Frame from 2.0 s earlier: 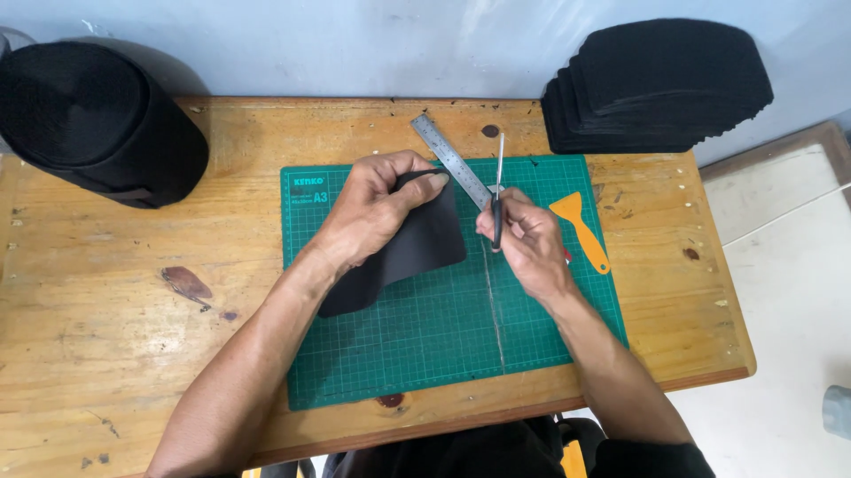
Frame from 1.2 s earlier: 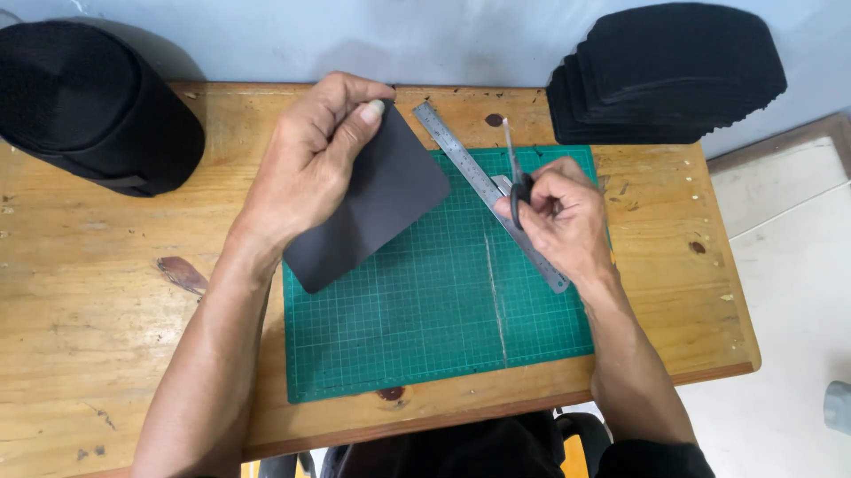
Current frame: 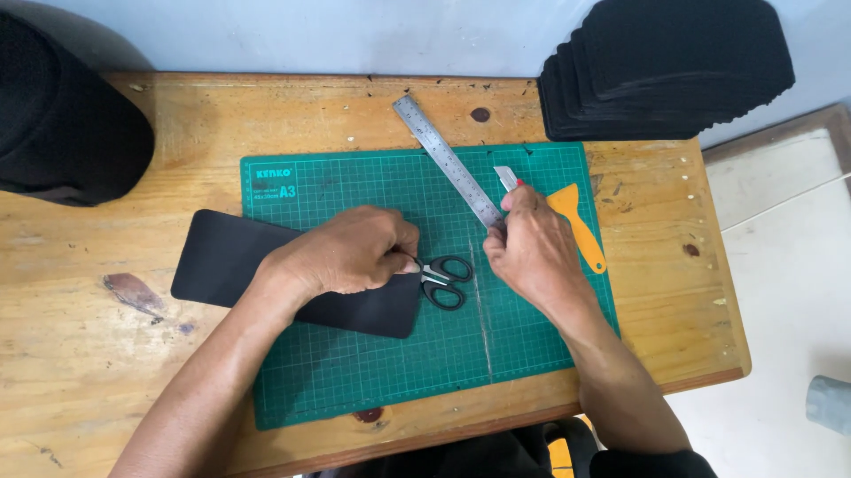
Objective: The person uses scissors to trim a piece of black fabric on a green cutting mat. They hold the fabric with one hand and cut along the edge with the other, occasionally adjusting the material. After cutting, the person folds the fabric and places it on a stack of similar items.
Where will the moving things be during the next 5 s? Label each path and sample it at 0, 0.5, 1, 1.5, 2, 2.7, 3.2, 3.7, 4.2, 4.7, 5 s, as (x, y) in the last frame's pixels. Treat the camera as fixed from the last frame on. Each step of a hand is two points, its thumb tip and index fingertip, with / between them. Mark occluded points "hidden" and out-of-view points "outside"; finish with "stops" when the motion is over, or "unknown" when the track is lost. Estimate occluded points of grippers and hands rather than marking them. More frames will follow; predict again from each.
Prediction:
black rectangular fabric piece: (293, 272) (295, 274) (296, 276) (301, 275) (365, 274) (437, 211) (461, 144) (448, 145) stops
steel ruler: (472, 193) (476, 197) (476, 205) (478, 190) (471, 215) stops
red utility knife: (521, 193) (550, 227) stops
left hand: (408, 261)/(410, 269) (410, 261)/(411, 269) (410, 260)/(411, 270) (412, 257)/(415, 267) (453, 241)/(455, 222) (347, 170)/(359, 161) (351, 139)/(316, 114) (340, 128)/(329, 107) (342, 131)/(338, 115) (357, 166)/(345, 128) (351, 154)/(344, 129)
right hand: (496, 232)/(507, 208) (507, 239)/(512, 212) (496, 246)/(500, 248) (509, 232)/(508, 234) (457, 241)/(453, 229) (547, 168)/(548, 169) (566, 162)/(591, 161) (548, 164)/(562, 155) (562, 155)/(576, 150) stops

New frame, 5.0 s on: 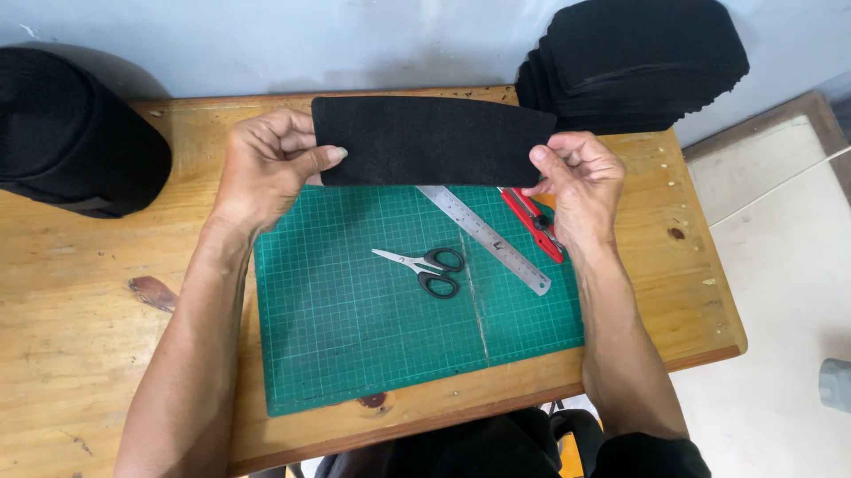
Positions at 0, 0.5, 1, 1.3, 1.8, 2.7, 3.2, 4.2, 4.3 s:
black rectangular fabric piece: (431, 142) (440, 141) (502, 122) (618, 70) (645, 25) (657, 32) stops
black-handled scissors: (420, 266) (420, 266) (420, 266) (420, 266) (420, 266) (420, 266) (441, 269) (464, 259) (464, 259)
roll of black fabric: (74, 133) (74, 133) (74, 133) (74, 133) (74, 133) (74, 133) (74, 133) (126, 157) (120, 155)
small strip of black tape: (85, 204) (85, 204) (85, 204) (85, 204) (85, 204) (85, 204) hidden hidden (220, 173)
left hand: (342, 154)/(335, 133) (341, 155)/(337, 139) (408, 130)/(397, 122) (554, 61)/(531, 65) (595, 26)/(571, 26) (519, 98)/(513, 89) (140, 157)/(55, 125) (193, 173)/(119, 165) (187, 171)/(117, 164)
right hand: (537, 149)/(549, 145) (544, 146)/(557, 142) (628, 114)/(638, 108) (745, 60)/(761, 58) (745, 33)/(751, 19) (573, 147)/(593, 103) (435, 281)/(437, 263) (234, 188)/(216, 145) (211, 189)/(210, 164)

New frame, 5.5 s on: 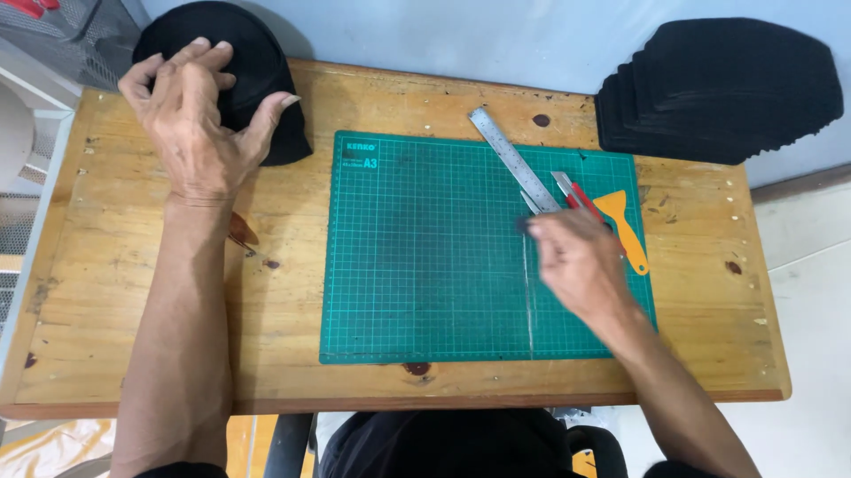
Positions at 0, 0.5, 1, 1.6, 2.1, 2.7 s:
roll of black fabric: (229, 82) (236, 92) (241, 107) (255, 113) (244, 117) (241, 109)
left hand: (297, 90)/(228, 73) (295, 97)/(225, 82) (193, 86)/(184, 83) (198, 92)/(194, 123) (178, 109)/(208, 113) (186, 102)/(228, 83)
right hand: (547, 232)/(532, 227) (758, 362)/(761, 338) (532, 323)/(543, 293) (467, 269)/(461, 239) (336, 261)/(364, 271) (567, 305)/(582, 285)

